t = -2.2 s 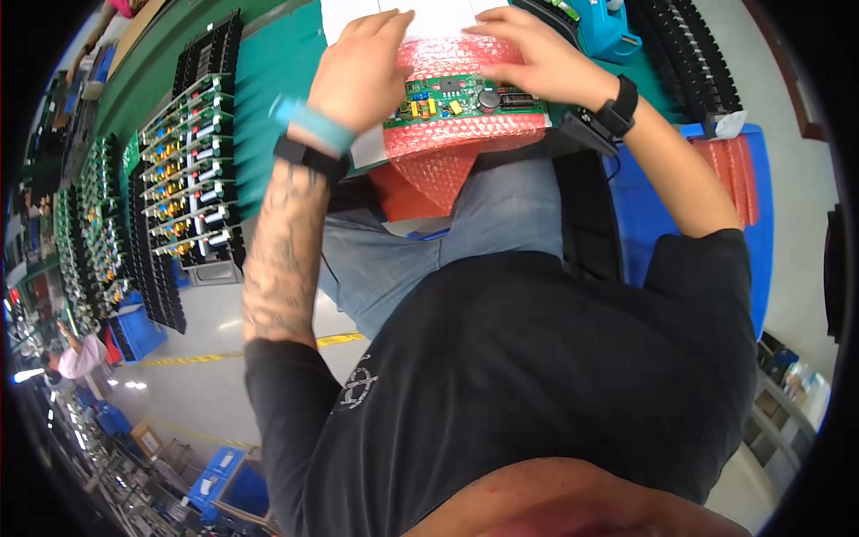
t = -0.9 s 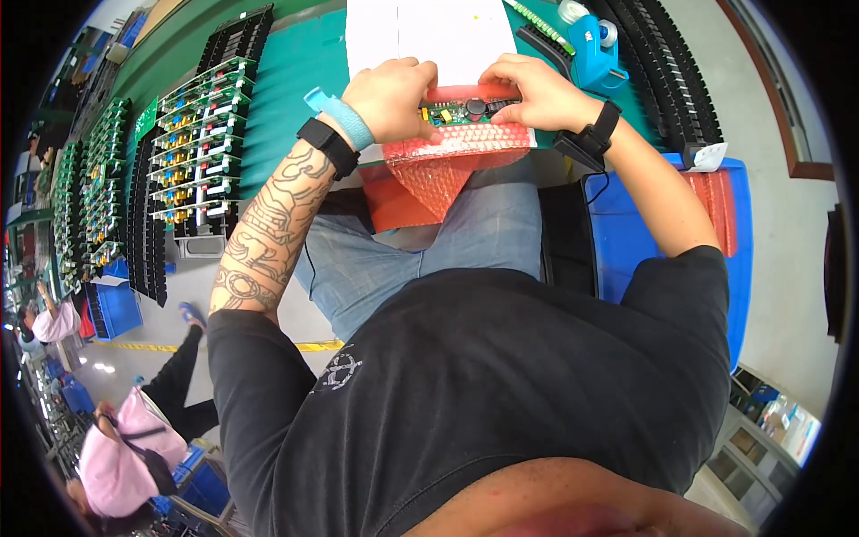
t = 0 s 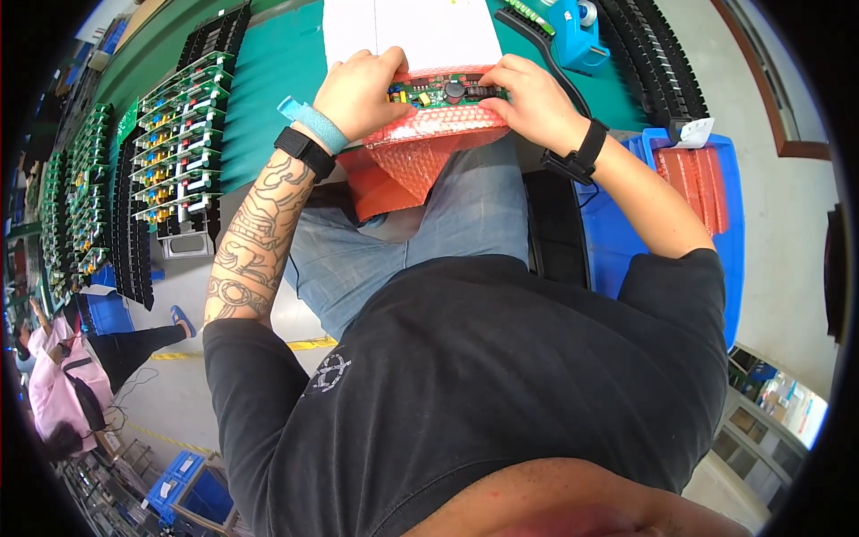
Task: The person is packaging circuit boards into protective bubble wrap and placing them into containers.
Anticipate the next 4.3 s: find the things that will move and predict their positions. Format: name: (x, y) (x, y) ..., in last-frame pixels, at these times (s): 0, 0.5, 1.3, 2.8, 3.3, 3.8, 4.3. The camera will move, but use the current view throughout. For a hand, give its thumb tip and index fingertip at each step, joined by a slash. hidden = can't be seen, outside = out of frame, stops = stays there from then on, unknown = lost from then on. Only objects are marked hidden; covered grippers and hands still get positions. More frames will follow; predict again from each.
pink bubble wrap sheet: (432, 129) (431, 128) (422, 135) (433, 76) (422, 94) (424, 99) (430, 101)
green circuit board: (438, 94) (438, 96) (429, 111) outside (400, 46) (415, 46) (419, 43)
left hand: (408, 107)/(400, 72) (408, 105)/(400, 76) (412, 120)/(407, 90) (423, 213)/(419, 193) (360, 226)/(353, 217) (378, 35)/(378, 12) (383, 44)/(383, 25)
right hand: (489, 102)/(486, 83) (488, 104)/(490, 87) (461, 110)/(452, 81) outside (440, 42)/(423, 34) (445, 47)/(434, 29) (457, 44)/(435, 11)

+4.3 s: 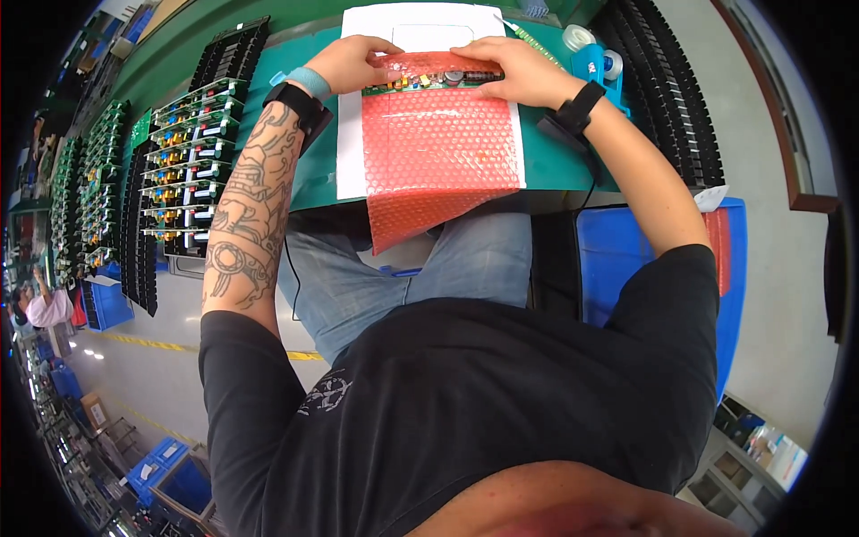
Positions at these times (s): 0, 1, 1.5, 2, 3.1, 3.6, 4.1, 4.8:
pink bubble wrap sheet: (440, 145) (439, 138) (443, 141) (441, 148) (470, 151) (456, 221) (473, 147) (420, 164)
green circuit board: (435, 82) (434, 78) (435, 84) (440, 95) (435, 101) stops
green circuit board: (141, 130) (141, 130) (141, 130) (141, 130) (141, 130) (140, 129) (210, 104) (456, 94)
left hand: (397, 81)/(399, 58) (419, 87)/(422, 77) (418, 97)/(414, 84) (411, 97)/(422, 66) (434, 151)/(422, 98) (431, 139)/(418, 94) (430, 146)/(418, 94) (386, 151)/(379, 107)
right hand: (473, 87)/(454, 49) (460, 37)/(454, 29) (460, 37)/(454, 30) (472, 89)/(463, 72) (153, 111)/(158, 94) (154, 128)/(149, 114) (162, 24)/(171, 6) (479, 115)/(453, 95)

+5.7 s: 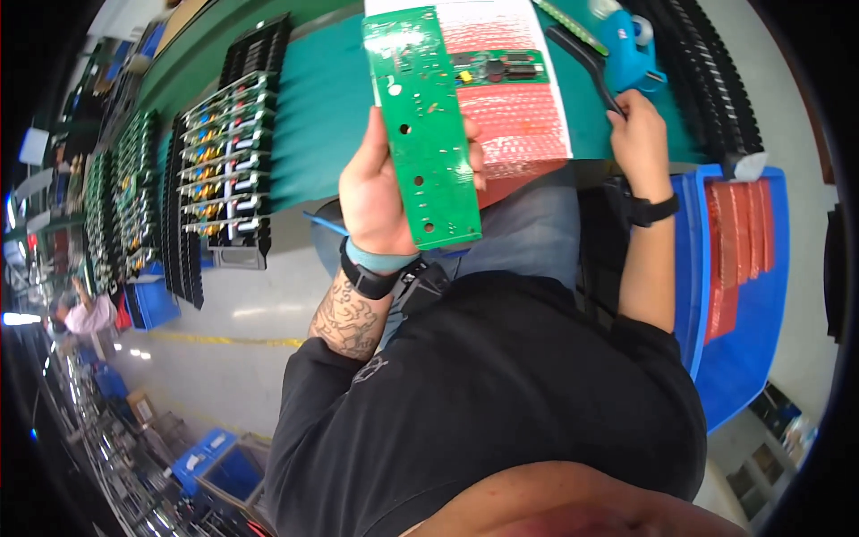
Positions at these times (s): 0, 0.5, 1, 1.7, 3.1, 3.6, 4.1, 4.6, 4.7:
green circuit board: (423, 128) (404, 110) (380, 99) (274, 110) (352, 149) (385, 210) (407, 215) stops
black brush: (591, 67) (537, 96) (417, 28) (366, 218) (576, 60) (575, 63) (574, 67) (572, 74) (572, 74)
left hand: (358, 109)/(445, 93) (339, 97)/(394, 60) (314, 78)/(361, 39) (235, 103)/(285, 72) (273, 135)/(386, 88) (272, 180)/(420, 133) (292, 187)/(454, 145) (278, 242)/(462, 165) (279, 241)/(464, 166)
right hand: (615, 109)/(618, 98) (581, 182)/(573, 121) (471, 140)/(444, 63) (435, 273)/(388, 231) (605, 117)/(601, 82) (534, 115)/(511, 89) (512, 155)/(472, 149) (493, 206)/(490, 216) (491, 206)/(491, 216)

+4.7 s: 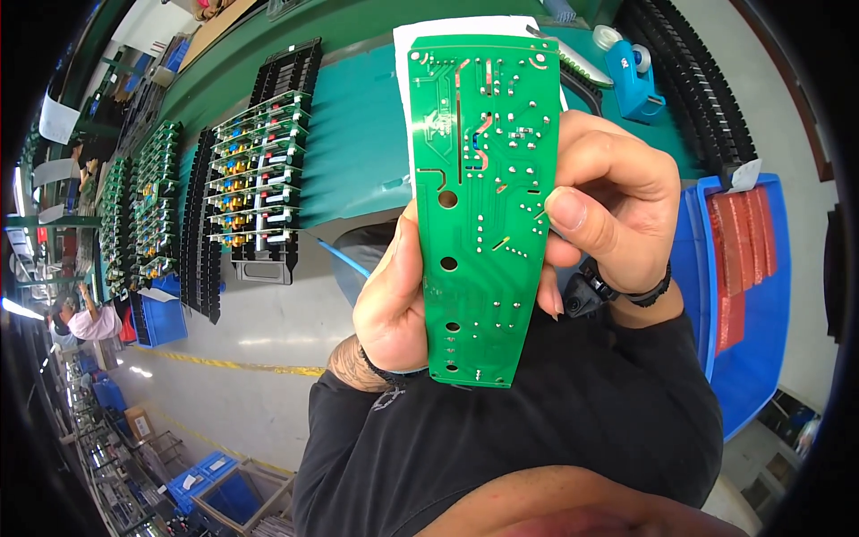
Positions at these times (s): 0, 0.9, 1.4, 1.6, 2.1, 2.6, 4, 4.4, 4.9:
pink bubble wrap sheet: (542, 156) (542, 156) (542, 156) (542, 156) (542, 156) (503, 156) (517, 163) (518, 168) (507, 171)
green circuit board: (514, 105) (514, 105) (514, 105) (514, 105) (514, 105) (514, 105) (514, 105) (514, 105) (498, 122)
green circuit board: (483, 204) (480, 247) (486, 232) (492, 176) (603, 136) (624, 131) (478, 90) (480, 94) (490, 95)
left hand: (352, 222)/(516, 171) (375, 162)/(540, 166) (410, 152)/(554, 160) (434, 141)/(515, 125) (485, 54)/(476, 31) (450, 75)/(456, 52) (469, 158)/(476, 121) (473, 137)/(475, 108) (471, 96)/(463, 84)
right hand: (547, 197)/(544, 208) (546, 134)/(524, 153) (549, 128)/(530, 140) (548, 181)/(517, 153) (632, 147)/(582, 131) (655, 144)/(607, 132) (511, 105)/(481, 68) (506, 113)/(484, 75) (513, 113)/(494, 78)

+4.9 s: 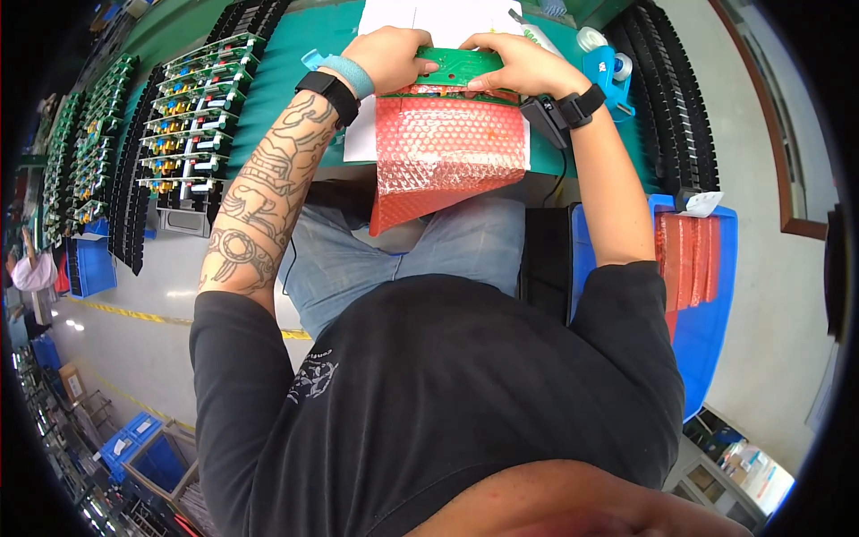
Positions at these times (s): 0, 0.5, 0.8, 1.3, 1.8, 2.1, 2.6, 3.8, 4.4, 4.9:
pink bubble wrap sheet: (448, 145) (449, 155) (442, 158) (447, 156) (444, 155) (442, 153) (444, 153) (424, 186) (419, 123) (424, 137)
green circuit board: (450, 67) (448, 86) (451, 105) (455, 100) (451, 100) (435, 108) (441, 108) hidden hidden hidden
left hand: (429, 65)/(424, 51) (430, 92)/(426, 63) (426, 116)/(417, 81) (433, 113)/(422, 77) (440, 115)/(421, 77) (392, 123)/(387, 67) (407, 116)/(405, 81) (432, 157)/(432, 110) (408, 94)/(402, 62) (406, 91)/(395, 54)
right hand: (468, 88)/(458, 51) (479, 109)/(478, 74) (470, 118)/(479, 77) (476, 115)/(478, 82) (475, 109)/(471, 76) (474, 110)/(471, 75) (473, 121)/(472, 85) (501, 153)/(495, 108) (451, 90)/(451, 54) (451, 97)/(459, 66)

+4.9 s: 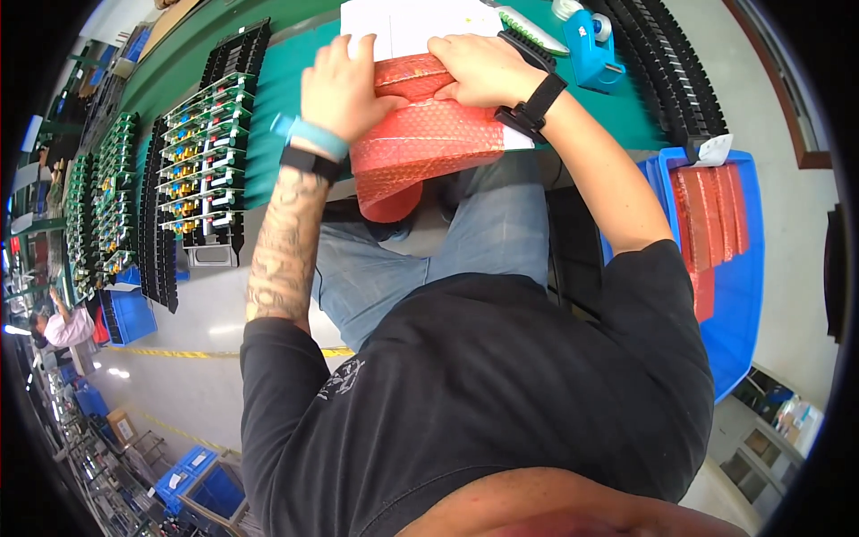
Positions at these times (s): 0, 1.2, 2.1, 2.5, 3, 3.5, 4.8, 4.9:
pink bubble wrap sheet: (423, 132) (432, 103) (429, 104) (413, 109) (428, 120) (437, 107) (428, 113) (434, 122)
green and white utility knife: (530, 30) (530, 30) (530, 30) (530, 30) (530, 30) (508, 1) hidden hidden
left hand: (397, 91)/(378, 58) (394, 206)/(388, 196) (371, 215)/(369, 204) (370, 77)/(373, 16) (383, 74)/(384, 28) (393, 72)/(401, 50) (369, 100)/(410, 60) (371, 101)/(411, 60)
right hand: (443, 89)/(444, 57) (446, 50)/(443, 18) (450, 48)/(445, 16) (434, 47)/(426, 26) (441, 67)/(428, 45) (492, 19)/outside (491, 89)/(459, 72) (463, 92)/(442, 84)

